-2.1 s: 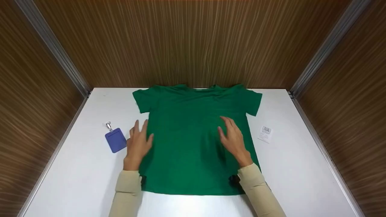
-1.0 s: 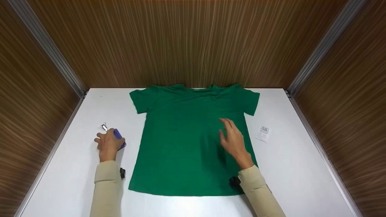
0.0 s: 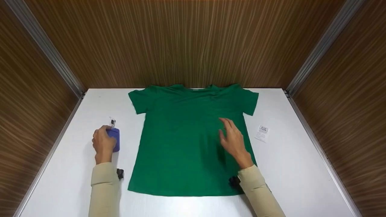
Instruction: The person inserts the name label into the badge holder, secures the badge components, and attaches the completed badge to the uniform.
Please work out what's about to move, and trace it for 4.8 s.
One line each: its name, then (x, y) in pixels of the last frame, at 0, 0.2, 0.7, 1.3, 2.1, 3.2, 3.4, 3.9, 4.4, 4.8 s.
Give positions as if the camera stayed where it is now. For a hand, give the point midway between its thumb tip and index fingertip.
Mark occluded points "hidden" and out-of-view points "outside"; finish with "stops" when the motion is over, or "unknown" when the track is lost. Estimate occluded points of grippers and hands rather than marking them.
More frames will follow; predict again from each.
blue badge holder: (115, 139) (114, 138) (125, 132) (150, 129) (176, 131) (189, 136) (189, 136) (190, 138) stops
metal clip with clear strap: (113, 122) (115, 123) (131, 118) (161, 116) (191, 123) (202, 134) (201, 136) stops
left hand: (114, 132) (114, 130) (126, 127) (153, 125) (178, 129) (190, 134) (189, 134) (188, 135) (187, 136) (195, 137)
right hand: (222, 122) (221, 122) (213, 124) (209, 125) (209, 123) (205, 132) (205, 135) (205, 137) stops

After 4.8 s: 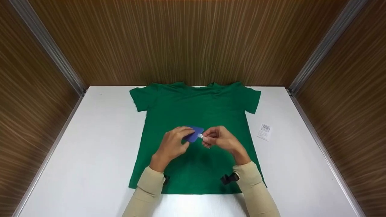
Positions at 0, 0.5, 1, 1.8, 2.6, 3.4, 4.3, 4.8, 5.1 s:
blue badge holder: (194, 134) (193, 136) (193, 136) (193, 133) (192, 137) (189, 139) stops

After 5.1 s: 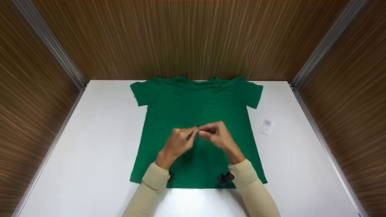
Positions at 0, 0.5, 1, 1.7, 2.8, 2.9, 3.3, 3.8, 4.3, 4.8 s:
blue badge holder: (191, 136) (196, 138) (197, 138) (197, 138) (196, 134) (196, 134) (195, 128) (197, 128) stops
right hand: (201, 130) (200, 130) (201, 130) (201, 129) (203, 127) (203, 127) (204, 125) stops

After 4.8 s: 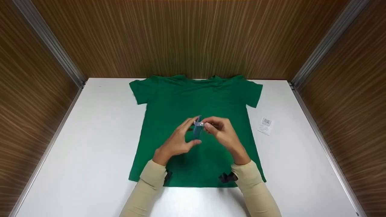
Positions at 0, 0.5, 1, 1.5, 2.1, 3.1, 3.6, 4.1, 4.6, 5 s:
metal clip with clear strap: (201, 124) (204, 122) (211, 119) (210, 120) (210, 122) (212, 123) (213, 123) (214, 122) (217, 121) (220, 117)
left hand: (204, 127) (203, 126) (201, 127) (199, 127) stops
right hand: (206, 123) (208, 121) (215, 117) (214, 118) (215, 120) (216, 121) (216, 121) (218, 121) (221, 120) (226, 116)

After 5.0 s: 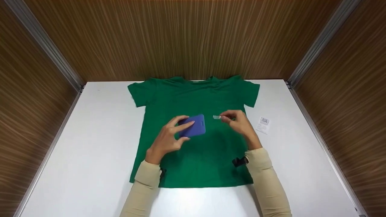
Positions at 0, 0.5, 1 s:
metal clip with clear strap: (219, 118) (222, 112) (227, 111)
right hand: (224, 116) (227, 111) (232, 109)

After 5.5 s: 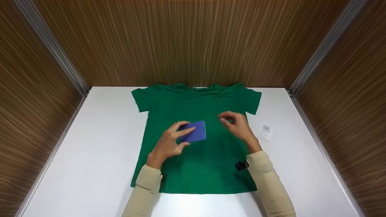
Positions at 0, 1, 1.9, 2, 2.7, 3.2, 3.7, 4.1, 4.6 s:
blue badge holder: (193, 132) (193, 133) (195, 133) (196, 133) (197, 135) (199, 136) (198, 138) stops
right hand: (223, 117) (213, 125) (212, 127) (211, 128) (209, 127) (208, 130) (208, 132) stops

